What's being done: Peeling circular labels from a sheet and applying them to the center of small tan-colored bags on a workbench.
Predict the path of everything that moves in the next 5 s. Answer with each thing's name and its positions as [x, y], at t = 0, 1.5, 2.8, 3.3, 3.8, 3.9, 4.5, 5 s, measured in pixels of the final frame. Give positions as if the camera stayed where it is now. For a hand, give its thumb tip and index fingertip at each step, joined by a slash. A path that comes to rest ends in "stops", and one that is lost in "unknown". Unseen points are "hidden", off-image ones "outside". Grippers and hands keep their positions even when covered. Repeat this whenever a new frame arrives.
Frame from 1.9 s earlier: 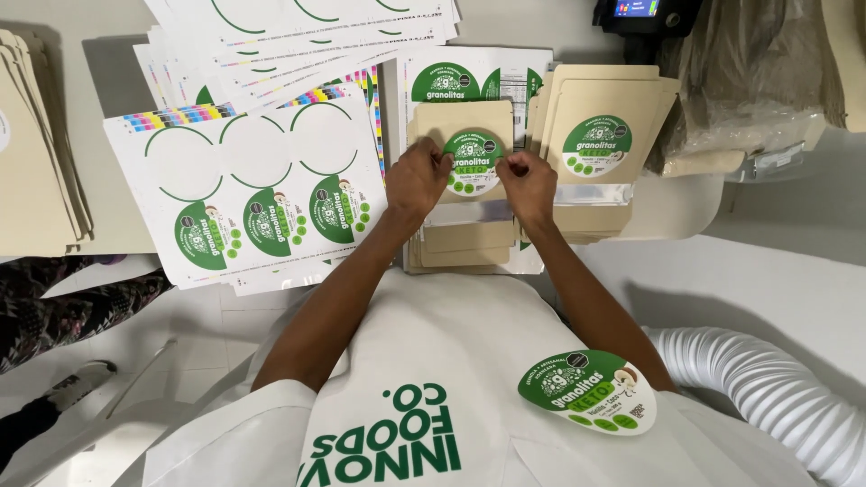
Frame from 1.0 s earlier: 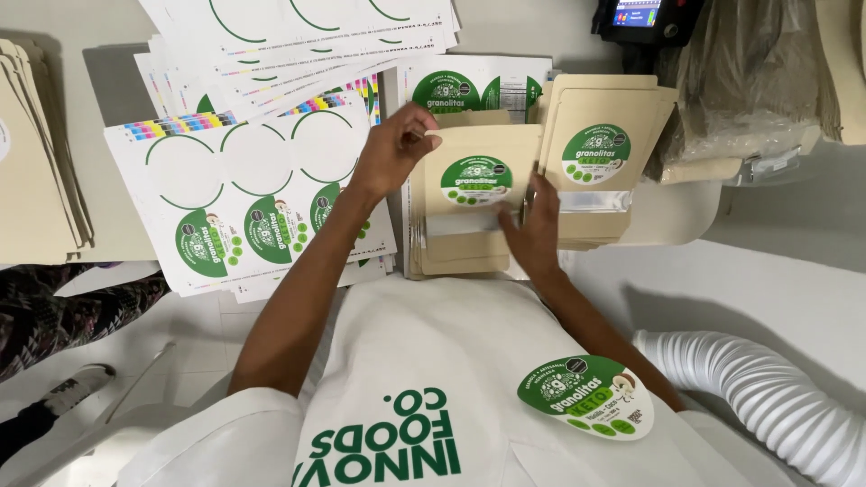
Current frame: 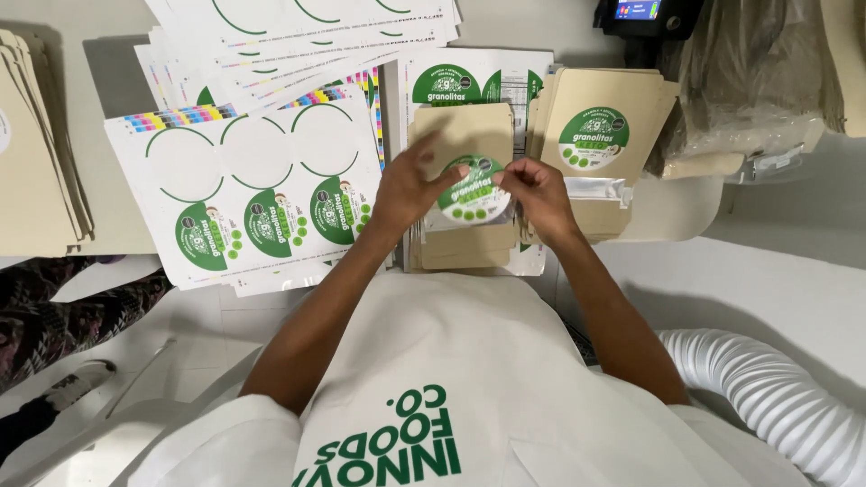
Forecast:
tan paper pouch: [464, 176] [464, 176] [458, 191] [462, 193] [592, 159] stops
white label sheet: [248, 187] [248, 187] [248, 187] [248, 187] [250, 192] [280, 205] [325, 206] [340, 167]
round green and white label: [474, 191] [467, 167] [455, 174] [460, 180] [591, 147] stops
round green and white label: [341, 210] [341, 210] [341, 210] [341, 210] [341, 210] [352, 216] [383, 215] [505, 471]
round green and white label: [276, 222] [276, 222] [276, 222] [276, 222] [276, 222] [291, 232] [348, 227] [376, 197]
round green and white label: [208, 235] [208, 235] [208, 235] [208, 235] [208, 235] [229, 251] [290, 252] [320, 241]
left hand: [479, 169]/[446, 128] [428, 134]/[432, 110] [411, 139]/[413, 123] [420, 149]/[414, 140] [364, 242]/[365, 238] [380, 245]/[381, 241] [385, 234]/[386, 227] [500, 478]/[536, 447]
right hand: [493, 177]/[496, 180] [523, 186]/[539, 158] [472, 213]/[482, 171] [487, 206]/[513, 172] [591, 161]/[604, 146] [501, 186]/[489, 188] [413, 244]/[402, 233] [419, 208]/[417, 187]

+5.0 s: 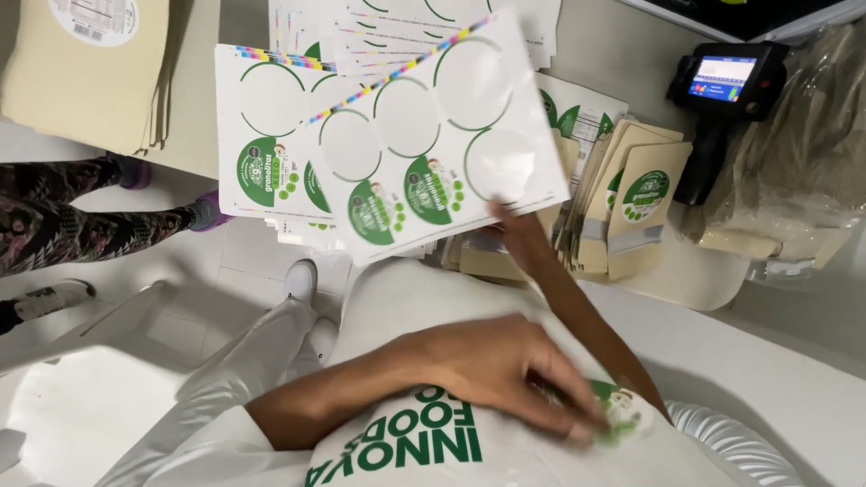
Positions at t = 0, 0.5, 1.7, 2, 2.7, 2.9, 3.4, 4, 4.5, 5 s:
tan paper pouch: [523, 201] [523, 201] [523, 201] [523, 201] [523, 201] [523, 201] [523, 201] [533, 208] [650, 217] [644, 207]
white label sheet: [426, 146] [438, 166] [477, 49] [439, 9] [461, 2] [461, 2] [461, 2] [461, 2] hidden hidden
round green and white label: [616, 410] [581, 419] stops
round green and white label: [434, 189] [439, 197] [432, 322] stops
round green and white label: [377, 212] [384, 235] [405, 132] [294, 116] [510, 219] [515, 213] [520, 201] [527, 200] [652, 209] [642, 204]
left hand: [575, 437]/[604, 423] [446, 210]/[451, 206] [410, 157]/[414, 158] [266, 119]/[271, 116] [488, 198]/[468, 184] [503, 191]/[495, 193] [510, 179]/[506, 172] [508, 157]/[508, 147] [534, 227]/[521, 209] [631, 239]/[588, 190]
right hand: [488, 203]/[485, 187] [465, 213]/[469, 191] [464, 155]/[465, 144] [460, 95]/[463, 95] [532, 204]/[534, 201] [540, 200]/[539, 199] [543, 182]/[546, 187] [542, 234]/[570, 203] [655, 216]/[669, 218] [650, 192]/[673, 206]

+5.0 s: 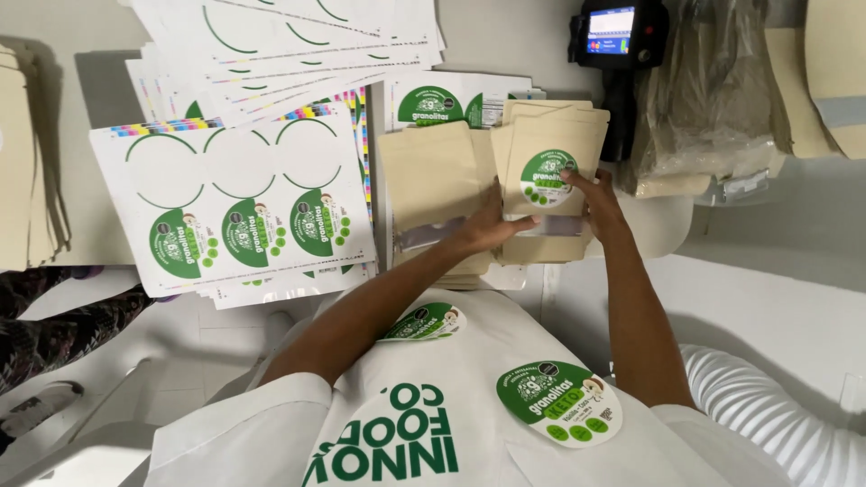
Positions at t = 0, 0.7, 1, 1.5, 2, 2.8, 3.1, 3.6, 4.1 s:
tan paper pouch: [549, 183] [570, 198] [567, 196] [567, 196] [567, 196] hidden hidden hidden hidden
tan paper pouch: [433, 192] [433, 192] [433, 192] [433, 192] [433, 192] [567, 183] stops
round green and white label: [559, 403] [559, 403] [559, 403] [559, 403] [559, 403] [551, 411] [501, 258] [452, 184] [447, 183]
round green and white label: [422, 322] [404, 308] [432, 242] [441, 177] [432, 181] [571, 172] [565, 166] stops
round green and white label: [549, 179] [569, 189] [566, 188] [566, 188] [566, 188] hidden hidden hidden hidden
left hand: [542, 220]/[496, 178] [395, 290]/[398, 278] [428, 224]/[437, 197] [408, 170]/[399, 180] [392, 155]/[384, 124] [537, 387]/[536, 385] [474, 230]/[478, 216] [429, 182]/[423, 187] [415, 172]/[405, 163]
right hand: [556, 164]/[589, 169] [580, 193]/[631, 186] [442, 237]/[446, 221] [454, 179]/[458, 180] [431, 188]/[428, 157] [587, 211]/[601, 207] [555, 187]/[530, 191] [468, 184]/[474, 184] [467, 184]/[482, 186]

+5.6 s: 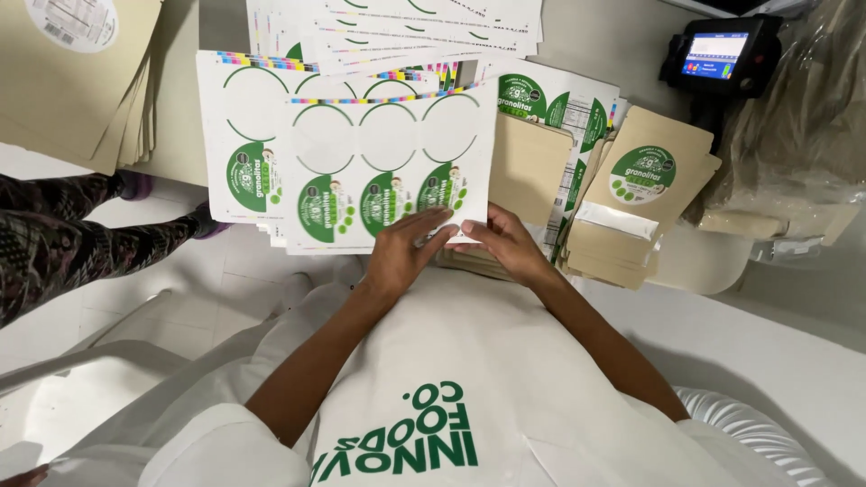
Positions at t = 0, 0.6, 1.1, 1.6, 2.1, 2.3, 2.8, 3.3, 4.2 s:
white label sheet: [388, 169] [453, 138] [462, 158] [473, 120] [459, 114] [463, 65] outside outside hidden
round green and white label: [441, 193] [534, 210] [572, 381] stops
round green and white label: [387, 204] [452, 178] [459, 183] [418, 250] [441, 346] stops
round green and white label: [326, 210] [391, 206] [409, 201] [428, 196] [430, 166] [383, 140] [304, 98] [494, 209] [514, 186]
left hand: [453, 233]/[452, 215] [494, 251]/[492, 243] [462, 207]/[463, 190] [405, 239]/[422, 237] [436, 191]/[436, 182] [357, 159]/[364, 158] [287, 144]/[286, 129] [473, 179]/[466, 190] [493, 146]/[501, 113]
right hand: [460, 226]/[453, 213] [507, 202]/[505, 188] [478, 206]/[477, 191] [524, 172]/[517, 154] [444, 182]/[446, 158] [454, 160]/[453, 156] [409, 62]/[405, 96] [515, 199]/[514, 204] [533, 175]/[549, 157]

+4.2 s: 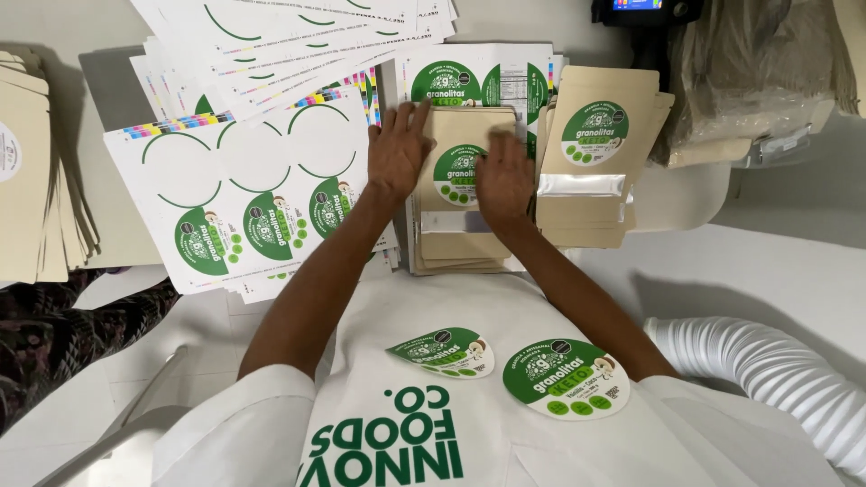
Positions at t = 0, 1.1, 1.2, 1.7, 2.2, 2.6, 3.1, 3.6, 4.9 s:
tan paper pouch: [465, 183] [602, 153] [602, 155] [602, 155] [602, 155] [602, 155] hidden hidden hidden
tan paper pouch: hidden [468, 173] [468, 173] [468, 173] [468, 173] [470, 181] [609, 155] [601, 156] [601, 156]
round green and white label: [566, 379] [566, 379] [566, 379] [566, 379] [566, 379] [566, 379] [560, 385] [490, 232] [464, 165]
round green and white label: [441, 352] [446, 257] [458, 242] [474, 170] [468, 170] [470, 169] [612, 145] [604, 147] [604, 147]
round green and white label: [461, 176] [606, 142] [605, 146] [605, 146] [605, 146] [605, 146] hidden hidden hidden
left hand: [429, 140]/[427, 103] [441, 234]/[438, 218] [470, 213]/[472, 200] [453, 166]/[441, 172] [438, 147]/[423, 127] [437, 129]/[434, 115] [583, 374]/[573, 368] [500, 200]/[505, 189] [426, 129]/[429, 104]
right hand: [479, 158]/[490, 136] [575, 160]/[575, 146] [486, 224]/[484, 188] [491, 169]/[497, 176] [496, 165]/[505, 157] [477, 222]/[484, 191] [642, 187]/[650, 174] [501, 219]/[505, 203] [454, 227]/[443, 196]

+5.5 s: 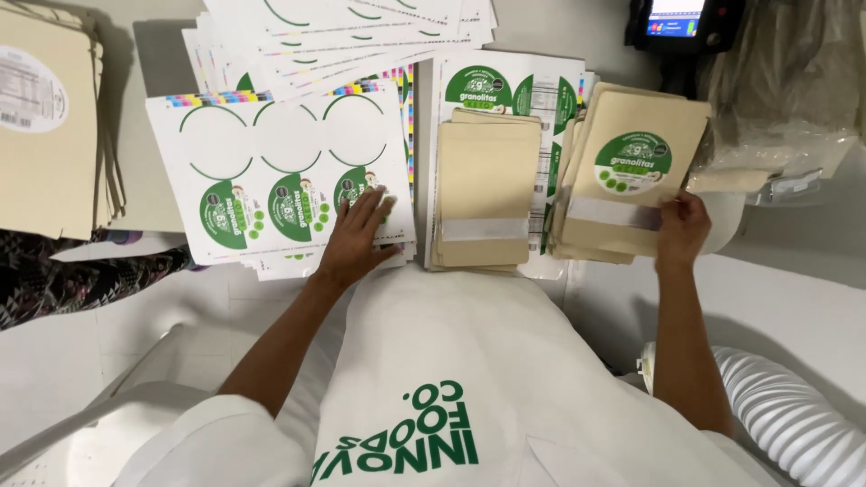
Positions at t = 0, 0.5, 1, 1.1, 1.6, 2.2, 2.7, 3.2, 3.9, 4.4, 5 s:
white label sheet: [279, 172] [347, 190] [382, 167] [393, 160] [422, 156] [452, 139] [481, 133] [375, 43] [374, 14] stops
round green and white label: [360, 196] [415, 201] [389, 170] [388, 155] [567, 377] stops
round green and white label: [299, 207] [363, 218] [382, 221] [401, 209] [431, 180] [425, 270] [421, 313] stops
round green and white label: [233, 215] [301, 231] [310, 236] [320, 234] [368, 225] [422, 208] [413, 191] [229, 146] [470, 204] [488, 183] [486, 182]
left hand: [399, 249]/[395, 198] [437, 236]/[432, 213] [340, 177]/[350, 178] [351, 181]/[355, 175] [455, 211]/[447, 189] [383, 285]/[396, 280] [423, 217]/[422, 206] [174, 169]/[187, 159] [440, 186]/[432, 192] [468, 172]/[458, 175] [452, 149]/[453, 123]
right hand: [668, 198]/[672, 191] [443, 225]/[431, 216] [481, 225]/[471, 213] [507, 217]/[500, 205] [467, 202]/[461, 200] [497, 190]/[484, 181] [436, 204]/[435, 180] [412, 127]/[419, 131] [489, 191]/[489, 196] [513, 177]/[516, 181] [472, 236]/[466, 206]

